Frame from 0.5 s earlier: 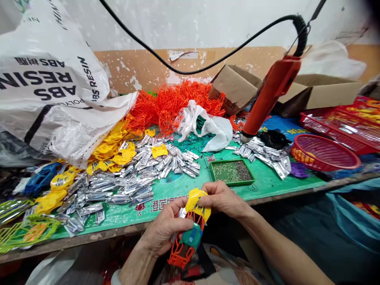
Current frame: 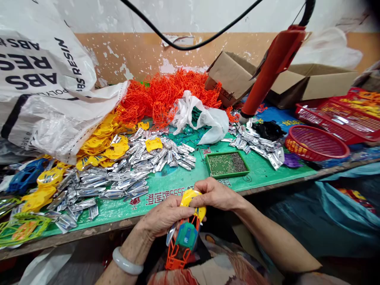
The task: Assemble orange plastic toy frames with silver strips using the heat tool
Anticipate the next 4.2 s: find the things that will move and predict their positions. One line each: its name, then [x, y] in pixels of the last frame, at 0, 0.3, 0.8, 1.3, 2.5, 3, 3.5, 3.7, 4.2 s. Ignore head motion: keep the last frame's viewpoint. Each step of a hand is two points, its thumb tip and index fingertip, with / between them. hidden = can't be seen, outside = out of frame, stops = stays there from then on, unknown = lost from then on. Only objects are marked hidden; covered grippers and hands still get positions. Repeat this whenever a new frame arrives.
orange toy car with yellow hood: [186, 230] [186, 227] [196, 221] [198, 216] [200, 211] [201, 212] [202, 212] [203, 213] [204, 217]
red corded electric screwdriver: [271, 71] [271, 71] [271, 71] [272, 70] [259, 120] [259, 121] [260, 123] [279, 113] [283, 120]
left hand: [199, 212]/[203, 218] [200, 212]/[202, 216] [201, 207]/[203, 211] [202, 197]/[202, 202] [203, 193]/[203, 198] [204, 194]/[204, 200] stops
right hand: [189, 205]/[196, 202] [189, 204]/[199, 204] [195, 209]/[201, 198] [252, 90]/[258, 73] [233, 133]/[237, 133] [232, 134]/[237, 133] [233, 135]/[238, 133] [245, 129]/[250, 126] [230, 153]/[239, 127]

